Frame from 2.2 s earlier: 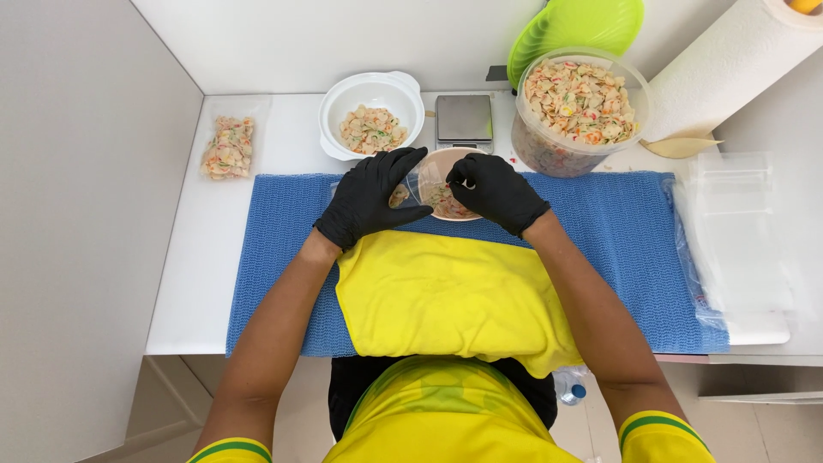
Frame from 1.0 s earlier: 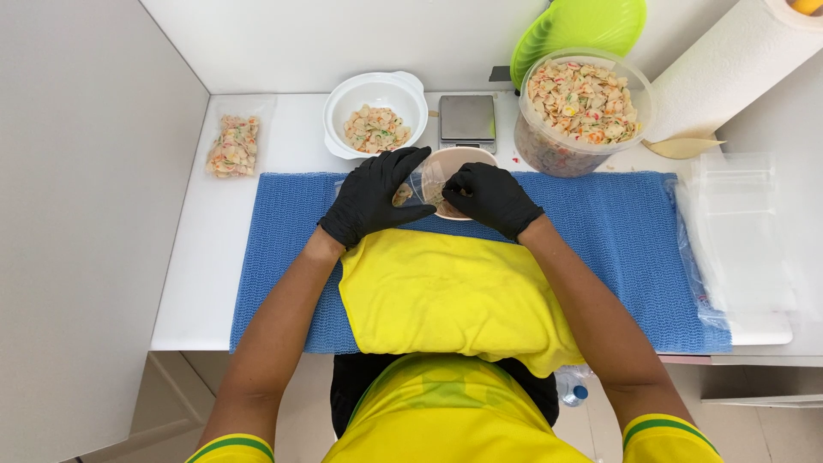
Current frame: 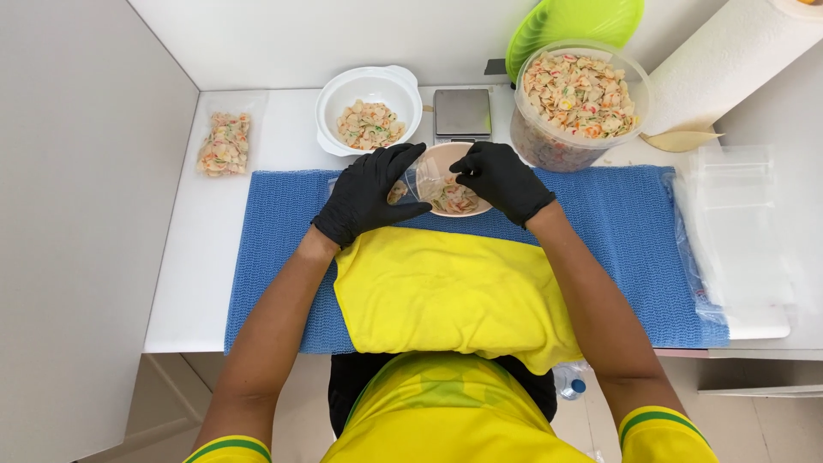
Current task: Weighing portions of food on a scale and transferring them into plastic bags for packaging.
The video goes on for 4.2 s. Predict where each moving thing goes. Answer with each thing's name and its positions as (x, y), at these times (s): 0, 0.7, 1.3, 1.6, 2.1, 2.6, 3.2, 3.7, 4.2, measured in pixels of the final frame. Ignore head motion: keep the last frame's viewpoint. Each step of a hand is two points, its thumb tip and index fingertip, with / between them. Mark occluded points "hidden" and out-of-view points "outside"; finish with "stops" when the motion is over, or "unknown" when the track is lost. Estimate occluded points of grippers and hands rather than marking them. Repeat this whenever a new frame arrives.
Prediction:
right hand: (456, 179)/(458, 175) (448, 195)/(450, 180) (442, 160)/(440, 153) (451, 191)/(448, 186) (443, 159)/(442, 154) (456, 183)/(454, 180) (454, 191)/(452, 188) (450, 198)/(450, 181) (439, 152)/(438, 146)

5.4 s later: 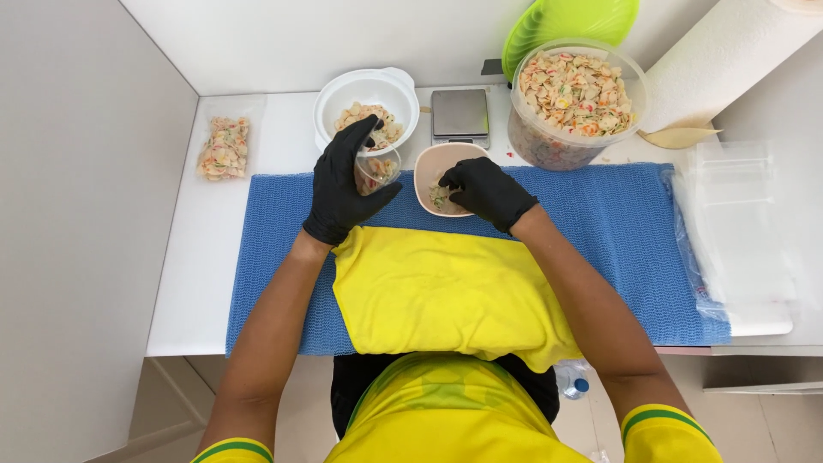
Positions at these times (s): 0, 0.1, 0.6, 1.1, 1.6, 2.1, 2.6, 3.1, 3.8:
clear zip bag of food: (375, 172) (378, 172) (398, 189) stops
left hand: (405, 184)/(373, 119) (407, 185)/(376, 118) (425, 209)/(418, 145) stops
right hand: (451, 197)/(446, 186) (454, 193)/(449, 183) (448, 154)/(441, 139) (458, 179)/(446, 165) (459, 177)/(453, 164) (453, 156)/(447, 149) (456, 178)/(454, 173) (444, 200)/(441, 189) (452, 199)/(447, 191)

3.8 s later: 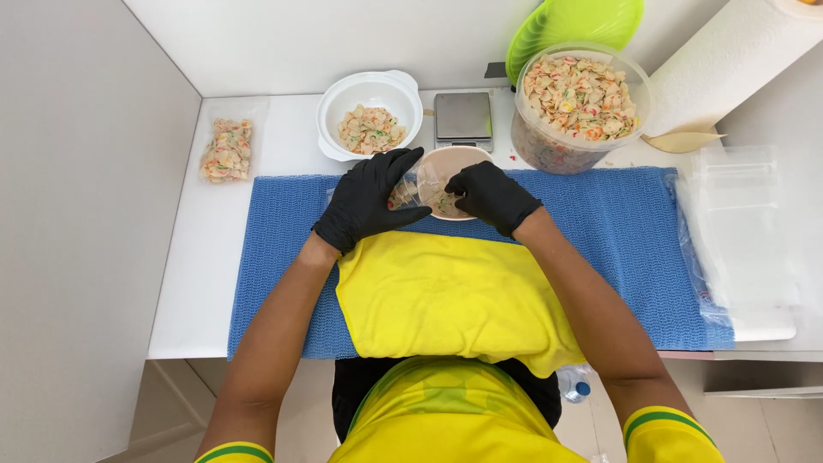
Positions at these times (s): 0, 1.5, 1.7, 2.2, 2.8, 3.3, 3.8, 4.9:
clear zip bag of food: (403, 192) (403, 191) (402, 191) (404, 192) (405, 190) (405, 191) (390, 175) (391, 190)
left hand: (429, 213)/(423, 149) (428, 214)/(423, 148) (428, 214)/(422, 149) (428, 215)/(422, 150) (428, 215)/(422, 149) (428, 215)/(422, 150) (415, 191)/(394, 126) (420, 202)/(409, 138)
right hand: (455, 202)/(450, 194) (453, 201)/(448, 192) (462, 187)/(455, 181) (442, 203)/(436, 192) (451, 167)/(451, 157) (458, 177)/(453, 170) (449, 165)/(454, 161) (462, 174)/(465, 168)

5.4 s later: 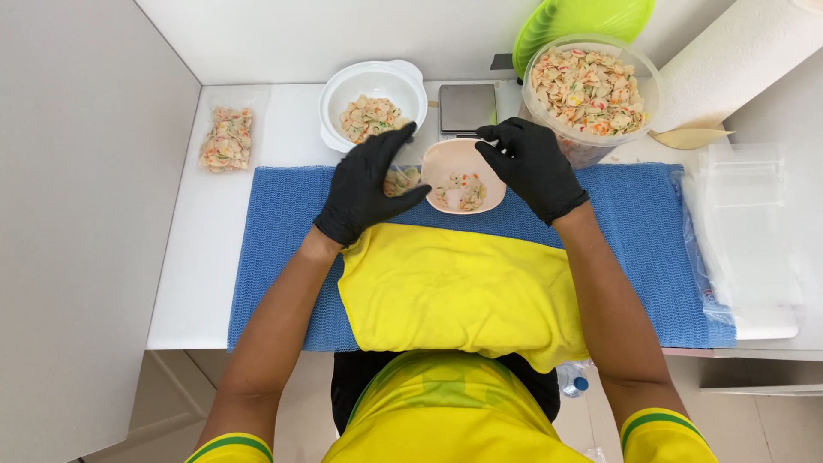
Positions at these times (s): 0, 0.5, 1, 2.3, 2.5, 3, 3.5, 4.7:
clear zip bag of food: (401, 180) (333, 154) (209, 122) (414, 168) (423, 172) (429, 172) (433, 172) (379, 138)
pink bowl: (463, 176) (461, 170) (459, 173) (461, 172) (461, 172) (461, 172) (461, 172) (489, 114)
left hand: (429, 196)/(414, 124) (344, 151)/(285, 85) (134, 106)/(69, 38) (440, 192)/(432, 119) (448, 197)/(440, 129) (448, 197)/(439, 135) (450, 195)/(443, 133) (375, 93)/(363, 45)
right hand: (478, 148)/(483, 135) (484, 147)/(490, 145) (485, 153)/(483, 148) (446, 193)/(448, 188) (471, 171)/(477, 168) (436, 194)/(442, 187) (461, 147)/(461, 137) (541, 107)/(549, 113)

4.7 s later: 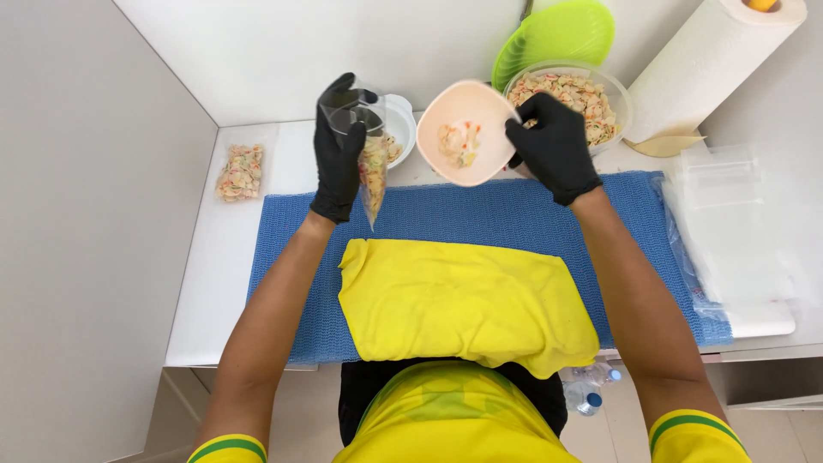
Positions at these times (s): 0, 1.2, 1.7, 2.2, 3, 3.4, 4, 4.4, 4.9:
clear zip bag of food: (366, 157) (437, 153) (433, 148) (353, 99) (419, 130) (453, 156) (439, 182) (432, 184) (433, 184)
pink bowl: (467, 132) (446, 51) (459, 39) (456, 114) (450, 105) stops
left hand: (361, 119)/(349, 80) (432, 122)/(434, 95) (432, 111)/(442, 91) (324, 72)/(347, 29) (418, 75)/(418, 47) (424, 99)/(449, 82) (420, 148)/(417, 136) (411, 150)/(409, 146) (413, 150)/(408, 150)
right hand: (510, 123)/(517, 128) (497, 54)/(500, 43) (509, 42)/(511, 24) (478, 80)/(475, 80) (452, 89)/(445, 72) (490, 116)/(486, 113) (469, 138)/(466, 139) (468, 140)/(467, 149) (464, 142)/(469, 156)

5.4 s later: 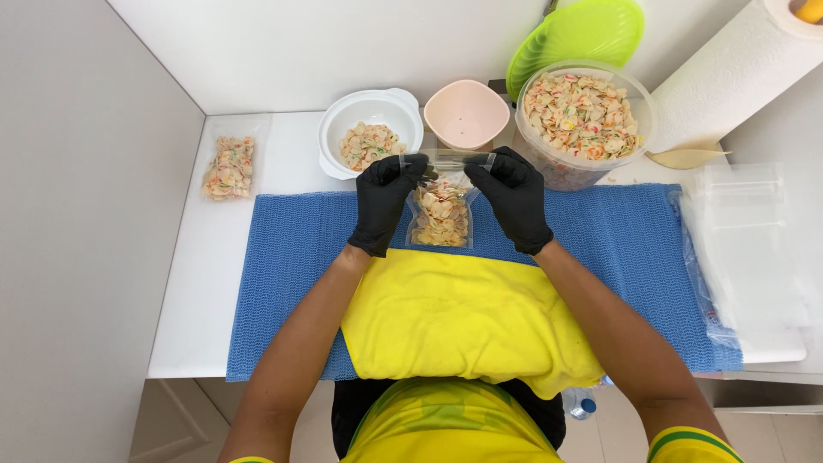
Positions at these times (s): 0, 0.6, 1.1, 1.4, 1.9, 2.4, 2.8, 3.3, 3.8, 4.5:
clear zip bag of food: (441, 203) (445, 208) (552, 137) (490, 147) (421, 196) (262, 142) (264, 152) stops
left hand: (432, 158)/(425, 153) (440, 175)/(431, 163) (396, 156)/(410, 127) (351, 130)/(363, 101) (434, 234)/(414, 183) (273, 148)/(237, 124) (268, 147)/(226, 132) (471, 228)/(451, 218) (509, 255)/(507, 244) (506, 253)/(503, 244)
right hand: (461, 153)/(478, 183) (468, 177)/(472, 167) (627, 67)/(627, 52) (547, 81)/(535, 95) (463, 139)/(453, 130) (435, 223)/(427, 199) (427, 238)/(416, 223) (596, 99)/(600, 84) (538, 148)/(536, 95) (540, 138)/(545, 113)

